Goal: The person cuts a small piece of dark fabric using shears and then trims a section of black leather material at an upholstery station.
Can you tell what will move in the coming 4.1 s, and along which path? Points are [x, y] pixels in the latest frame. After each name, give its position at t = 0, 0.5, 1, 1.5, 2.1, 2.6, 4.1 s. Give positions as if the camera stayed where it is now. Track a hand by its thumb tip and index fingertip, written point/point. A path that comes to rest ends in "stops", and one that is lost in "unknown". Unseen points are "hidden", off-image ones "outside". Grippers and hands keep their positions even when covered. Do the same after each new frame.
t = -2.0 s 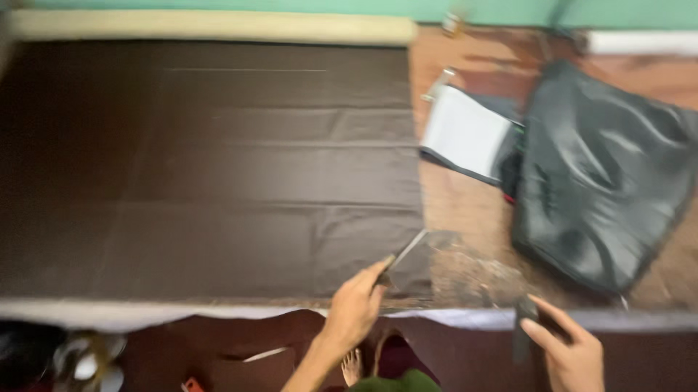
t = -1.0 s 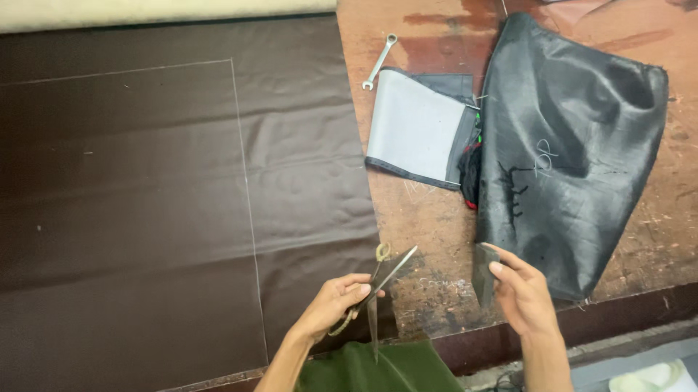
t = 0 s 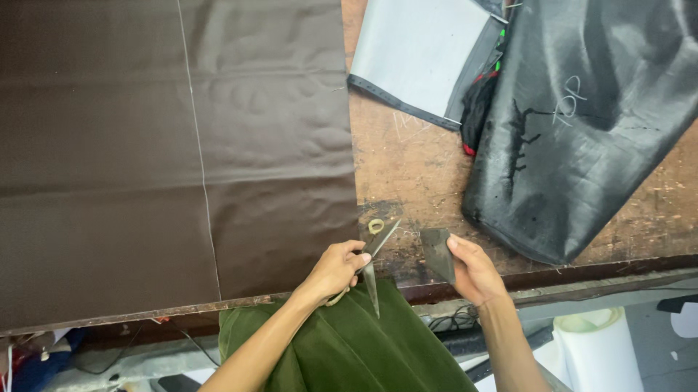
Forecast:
dark grey sharpening stone: [437, 253] [430, 258] [413, 248] [412, 243] [404, 255] stops
left hand: [367, 257]/[365, 245] [366, 268]/[365, 259] [369, 266]/[369, 257] [369, 264]/[370, 255] [369, 263]/[371, 256] [369, 266]/[373, 261] [369, 268]/[373, 264]
right hand: [451, 239]/[433, 234] [446, 243]/[423, 240] [402, 256]/[411, 230] [395, 257]/[406, 232] [394, 262]/[404, 237] stops

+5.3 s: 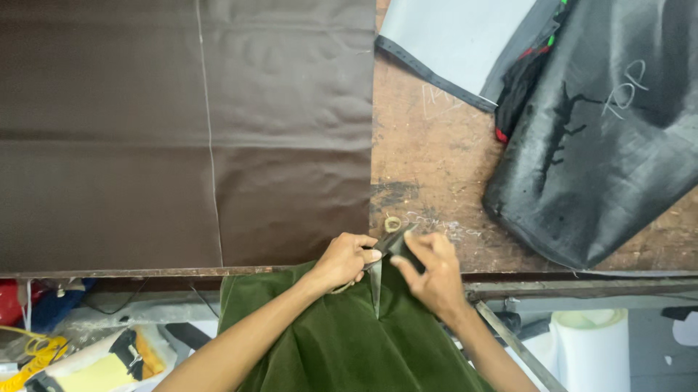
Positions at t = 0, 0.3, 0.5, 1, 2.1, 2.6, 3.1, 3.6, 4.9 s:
dark grey sharpening stone: [406, 250] [421, 240] [411, 247] [421, 239] [404, 252] [406, 253] [405, 251] [404, 254] [411, 244]

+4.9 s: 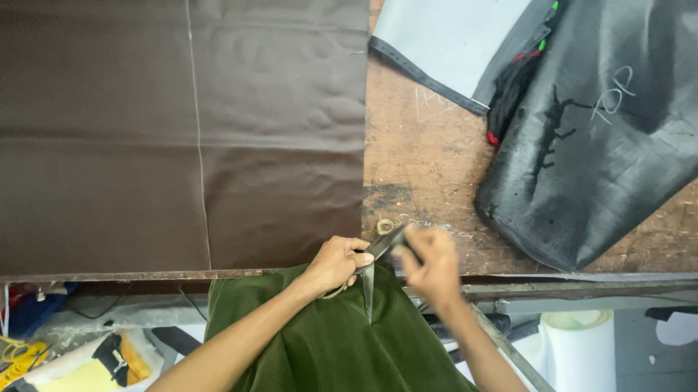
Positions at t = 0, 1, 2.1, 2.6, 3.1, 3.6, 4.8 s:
metal shears with wrapped handles: [368, 257] [366, 253] [385, 219] [382, 221] [366, 233] [375, 251] [384, 260]
dark grey sharpening stone: [407, 244] [418, 231] [451, 250] [484, 268] [468, 269] [459, 268] [431, 246]
left hand: [369, 257]/[374, 252] [369, 253]/[372, 248] [388, 222]/[391, 205] [382, 222]/[400, 214] [363, 229]/[355, 214] [381, 240]/[385, 252] [388, 248]/[384, 256]
right hand: [393, 251]/[407, 226] [409, 237]/[424, 215] [454, 245]/[463, 226] [487, 262]/[502, 246] [491, 262]/[474, 249] [481, 257]/[463, 247] [422, 256]/[432, 227]

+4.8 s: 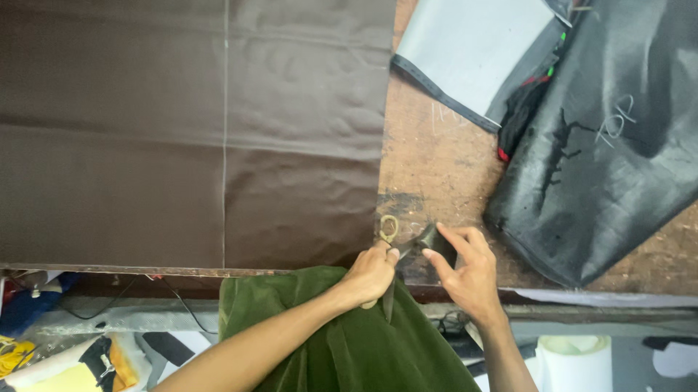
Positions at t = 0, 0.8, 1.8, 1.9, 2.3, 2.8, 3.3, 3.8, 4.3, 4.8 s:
dark grey sharpening stone: [438, 245] [421, 251] [426, 248] [424, 252] [434, 244] [437, 241] [437, 244] [471, 242] [466, 252] [442, 255]
right hand: [429, 254]/[440, 227] [413, 257]/[427, 233] [411, 260]/[425, 238] [414, 257]/[429, 236] [416, 255]/[428, 237] [418, 255]/[430, 240] [418, 257]/[431, 237] [474, 237]/[494, 217] [490, 265]/[458, 258] [436, 279]/[449, 247]

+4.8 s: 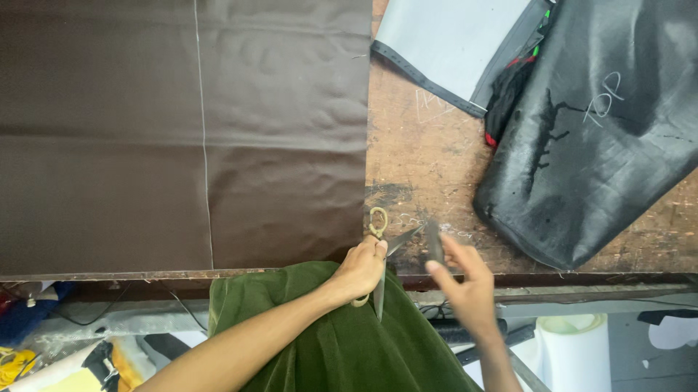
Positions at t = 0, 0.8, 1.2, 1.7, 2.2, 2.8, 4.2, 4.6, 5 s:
dark grey sharpening stone: [434, 245] [405, 250] [420, 238] [419, 244] [419, 242] [415, 242] [429, 237] [407, 260] [426, 236]
right hand: [429, 269]/[441, 236] [408, 268]/[410, 242] [410, 267]/[409, 240] [410, 268]/[411, 241] [411, 269]/[410, 242] [412, 261]/[415, 236] [412, 265]/[413, 242] [406, 270]/[412, 244] [412, 264]/[421, 240]

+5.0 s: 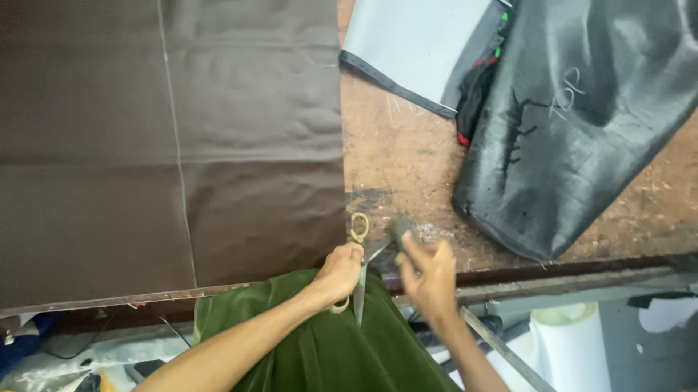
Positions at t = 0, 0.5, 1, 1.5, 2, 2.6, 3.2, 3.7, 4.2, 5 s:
dark grey sharpening stone: [406, 237] [412, 236] [410, 239] [402, 246] [397, 250] [405, 241] [389, 261] [388, 256] [390, 247] [385, 260]
right hand: [395, 266]/[400, 241] [401, 261]/[412, 245] [397, 270]/[398, 246] [393, 273]/[392, 249] [390, 271]/[394, 246] [395, 267]/[398, 245] [395, 270]/[394, 244] [397, 270]/[394, 244] [392, 266]/[392, 243] [387, 275]/[387, 250]

